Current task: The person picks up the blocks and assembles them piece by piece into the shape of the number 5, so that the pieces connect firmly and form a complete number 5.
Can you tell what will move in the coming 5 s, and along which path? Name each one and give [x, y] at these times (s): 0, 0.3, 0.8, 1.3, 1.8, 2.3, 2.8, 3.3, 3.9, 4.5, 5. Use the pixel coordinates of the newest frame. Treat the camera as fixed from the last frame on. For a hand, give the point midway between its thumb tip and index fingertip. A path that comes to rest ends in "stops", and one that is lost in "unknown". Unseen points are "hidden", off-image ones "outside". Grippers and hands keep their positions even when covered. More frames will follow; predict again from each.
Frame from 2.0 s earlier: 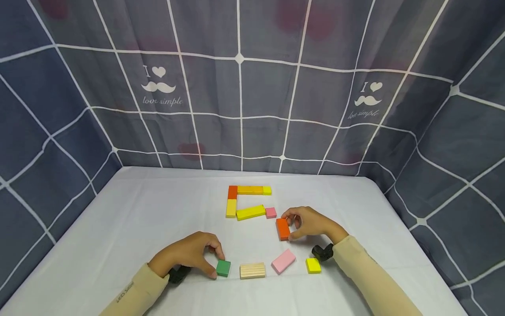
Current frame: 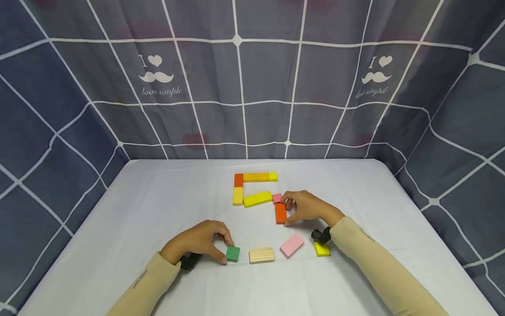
pink rectangular block: [292, 246] [292, 246] [292, 246] [292, 246] [292, 246] [292, 246] [292, 246] [292, 246] [290, 246] [287, 242] [283, 239]
right hand: [281, 215] [283, 218] [283, 218] [283, 217] [280, 215] [283, 212] [289, 222] [293, 242] [294, 247] [292, 243] [288, 240]

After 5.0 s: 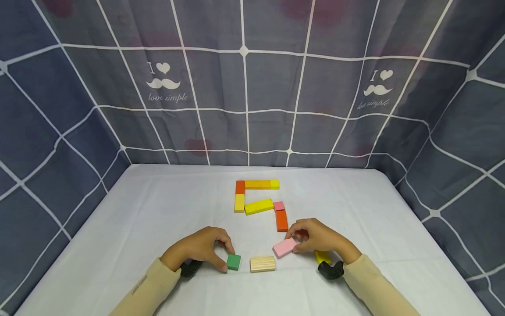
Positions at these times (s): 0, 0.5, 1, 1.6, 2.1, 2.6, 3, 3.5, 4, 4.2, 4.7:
pink rectangular block: [285, 248] [280, 245] [276, 243] [275, 240] stops
right hand: [291, 248] [285, 246] [282, 244] [279, 241] [279, 240] [279, 240] [279, 240] [278, 240] [278, 243] [277, 247] [271, 259]

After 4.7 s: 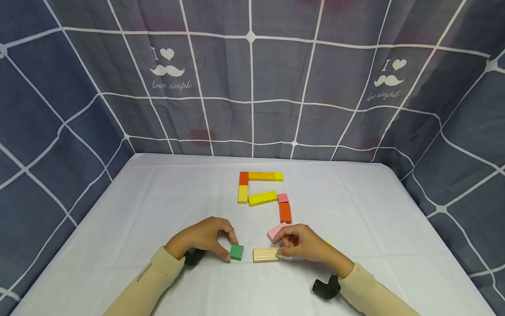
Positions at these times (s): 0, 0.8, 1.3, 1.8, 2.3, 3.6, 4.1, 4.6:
natural wood rectangular block: [266, 255] [265, 254] [264, 254] [259, 249] [258, 243] stops
right hand: [275, 252] [270, 259] [268, 258] [263, 252] [262, 248] [262, 245] [263, 245] [281, 239]

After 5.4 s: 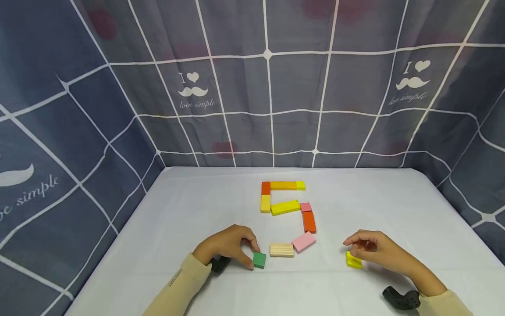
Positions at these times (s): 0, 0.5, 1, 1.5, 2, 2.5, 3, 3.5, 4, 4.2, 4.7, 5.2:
green square block: [259, 260] [258, 260] [258, 259] [260, 253] [262, 250] stops
yellow square block: [353, 260] [353, 260] [353, 260] [352, 261] [353, 261] [353, 261] [353, 262] [353, 262] [352, 262] [351, 261] [346, 258] [332, 249]
left hand: [253, 264] [254, 266] [251, 263] [252, 257] [256, 254] stops
right hand: [349, 251] [359, 263] [358, 265] [358, 265] [359, 266] [359, 266] [358, 266] [358, 267] [357, 267] [356, 265] [350, 261] [335, 252]

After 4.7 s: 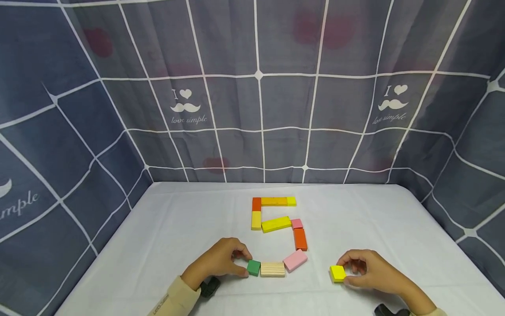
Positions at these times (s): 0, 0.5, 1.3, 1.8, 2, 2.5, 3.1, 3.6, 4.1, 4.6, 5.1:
yellow square block: [338, 274] [323, 264] [305, 251] [293, 246] [288, 245] [276, 242] [268, 244] [263, 246] stops
right hand: [343, 277] [327, 268] [307, 255] [296, 252] [291, 249] [278, 247] [270, 248] [265, 251] [266, 244] [280, 240] [295, 247]

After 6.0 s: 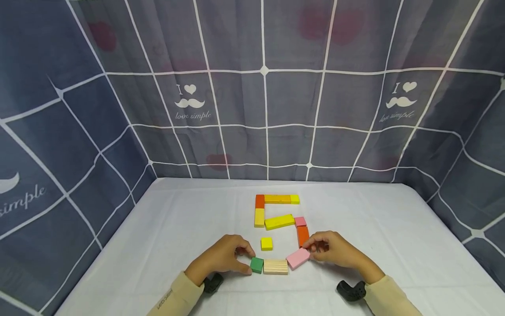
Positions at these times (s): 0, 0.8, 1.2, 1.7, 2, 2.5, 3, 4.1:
yellow square block: [267, 244] [267, 244] [267, 244] [267, 244] [267, 244] [267, 244] [267, 244] [245, 246]
left hand: [251, 270] [251, 271] [251, 270] [252, 270] [252, 266] [258, 250] [263, 245] [242, 250]

